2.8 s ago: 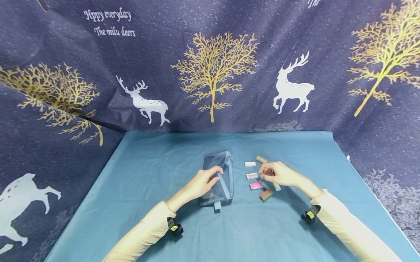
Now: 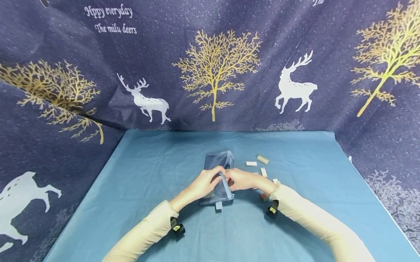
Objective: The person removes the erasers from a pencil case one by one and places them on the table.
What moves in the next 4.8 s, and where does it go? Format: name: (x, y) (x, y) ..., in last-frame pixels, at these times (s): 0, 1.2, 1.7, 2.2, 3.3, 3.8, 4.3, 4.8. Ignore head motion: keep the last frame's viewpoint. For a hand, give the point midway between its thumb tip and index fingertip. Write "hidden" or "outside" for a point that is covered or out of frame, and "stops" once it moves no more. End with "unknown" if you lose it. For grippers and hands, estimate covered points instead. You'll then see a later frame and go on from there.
light blue eraser: hidden hidden hidden hidden (232, 179) (234, 174) (238, 172) (242, 172)
right hand: (224, 188) (214, 190) (225, 187) (227, 184) (230, 180) (232, 177) (237, 173) (240, 172)

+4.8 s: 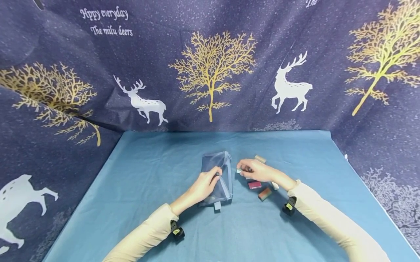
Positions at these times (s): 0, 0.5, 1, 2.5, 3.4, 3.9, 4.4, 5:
light blue eraser: (240, 172) (243, 169) (246, 166) (255, 162) (259, 159) (261, 161) (265, 166) hidden
right hand: (238, 172) (242, 169) (245, 168) (254, 163) (259, 160) (261, 163) (266, 167) (263, 163)

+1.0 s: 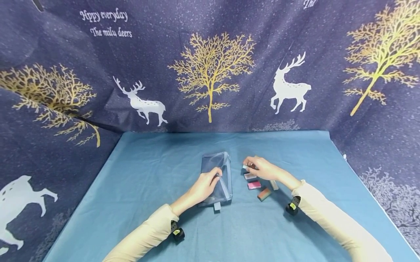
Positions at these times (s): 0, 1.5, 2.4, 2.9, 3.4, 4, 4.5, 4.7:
light blue eraser: (245, 167) (254, 163) (258, 159) (260, 162) (265, 166) hidden hidden hidden
right hand: (244, 168) (254, 164) (258, 160) (261, 163) (265, 168) (262, 163) (247, 168) (245, 170)

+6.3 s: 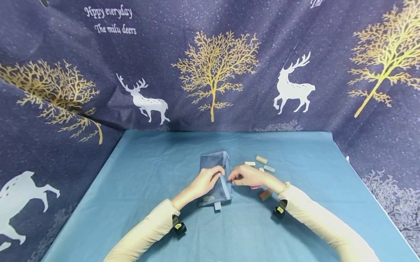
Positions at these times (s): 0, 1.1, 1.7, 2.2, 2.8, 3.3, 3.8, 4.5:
pale green-white eraser: (208, 198) (208, 198) (208, 198) (211, 198) (217, 194) (220, 191) (223, 189) (230, 185)
right hand: (230, 182) (225, 191) (215, 195) (214, 199) (216, 197) unknown

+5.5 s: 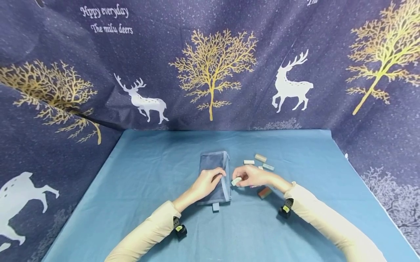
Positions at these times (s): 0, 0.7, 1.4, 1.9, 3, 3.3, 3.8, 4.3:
pale green-white eraser: (236, 180) (245, 175) (251, 172) (258, 170) (263, 171) (265, 171) (271, 173) (273, 176)
right hand: (235, 185) (243, 179) (250, 174) (256, 172) (261, 173) (264, 173) (269, 176) (272, 179)

